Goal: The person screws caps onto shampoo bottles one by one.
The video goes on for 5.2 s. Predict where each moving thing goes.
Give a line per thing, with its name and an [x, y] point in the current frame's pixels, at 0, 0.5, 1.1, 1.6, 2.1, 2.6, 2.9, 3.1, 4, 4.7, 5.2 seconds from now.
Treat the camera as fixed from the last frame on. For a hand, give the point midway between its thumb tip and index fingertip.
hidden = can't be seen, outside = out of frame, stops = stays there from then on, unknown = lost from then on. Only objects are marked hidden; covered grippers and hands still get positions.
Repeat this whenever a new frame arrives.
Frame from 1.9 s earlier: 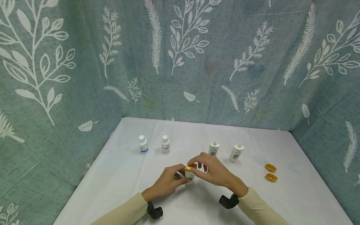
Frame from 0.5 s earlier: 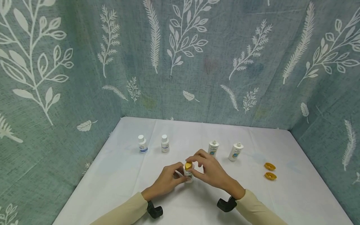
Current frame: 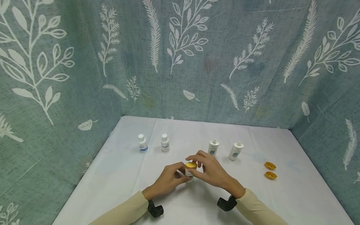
white shampoo bottle: [190, 174] [189, 174] [190, 174] [190, 175] [190, 174] [191, 175] [191, 176] [192, 176] [188, 151] [186, 145] [187, 146]
gold bottle cap: [191, 166] [191, 165] [194, 166] [192, 169] [192, 166] [193, 165] [193, 166] [193, 166] [189, 144] [187, 137] [187, 137]
left hand: [184, 175] [183, 175] [184, 174] [185, 174] [184, 175] [185, 175] [185, 176] [185, 175] [181, 150] [181, 145] [178, 149]
right hand: [181, 165] [181, 165] [183, 170] [183, 170] [183, 170] [182, 168] [184, 169] [184, 169] [183, 145] [182, 139] [184, 138]

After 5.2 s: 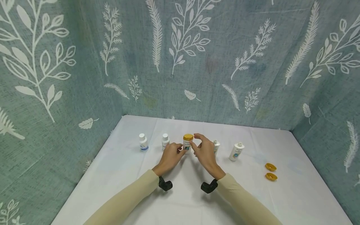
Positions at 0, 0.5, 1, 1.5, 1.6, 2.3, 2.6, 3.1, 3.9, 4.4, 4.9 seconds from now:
white shampoo bottle: [216, 147] [216, 147] [216, 147] [216, 147] [216, 147] [214, 148] [213, 150] [206, 158] [189, 172] [187, 175] [189, 176]
left hand: [179, 149] [185, 156] [194, 155] [202, 149] [203, 148] [206, 147] [204, 149] [197, 158] [183, 173] stops
right hand: [185, 138] [197, 140] [211, 143] [211, 144] [210, 144] [209, 145] [208, 147] [200, 155] [186, 169] [184, 172] [185, 173]

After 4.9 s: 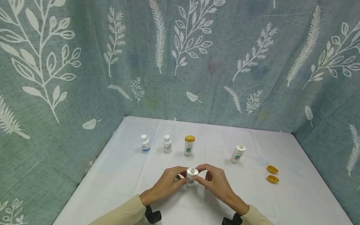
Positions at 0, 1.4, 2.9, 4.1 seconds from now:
gold bottle cap: [273, 179] hidden [256, 173] [211, 163]
right hand: [187, 174] [258, 169] [248, 173] [201, 163]

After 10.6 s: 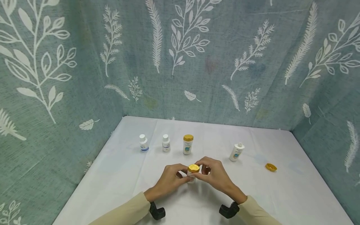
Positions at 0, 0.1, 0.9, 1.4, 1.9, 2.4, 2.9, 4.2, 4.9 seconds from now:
white shampoo bottle: [192, 176] [193, 173] [210, 148] stops
white shampoo bottle: [237, 152] [237, 152] [237, 152] [237, 152] [237, 152] [237, 152] [239, 149] [205, 168] [200, 174]
gold bottle cap: [193, 168] [195, 164] [211, 140] stops
left hand: [187, 174] [188, 170] [204, 146] [202, 147] [200, 154] [214, 157] [226, 151] [198, 169] [194, 174]
right hand: [186, 169] [187, 166] [205, 141] [205, 139] [209, 141] [236, 140] [235, 148] [201, 168] [203, 169]

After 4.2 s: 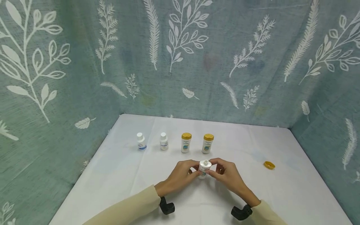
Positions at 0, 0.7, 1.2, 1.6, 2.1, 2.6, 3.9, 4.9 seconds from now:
white shampoo bottle: [204, 169] [199, 174] stops
gold bottle cap: [269, 165] [269, 165] [269, 165] [269, 163] [253, 159] [221, 160] [200, 166] [201, 167]
left hand: [196, 168] [192, 173] stops
right hand: [199, 167] [201, 168] [254, 159] [259, 163] [243, 159] [211, 160] [194, 165] [195, 163]

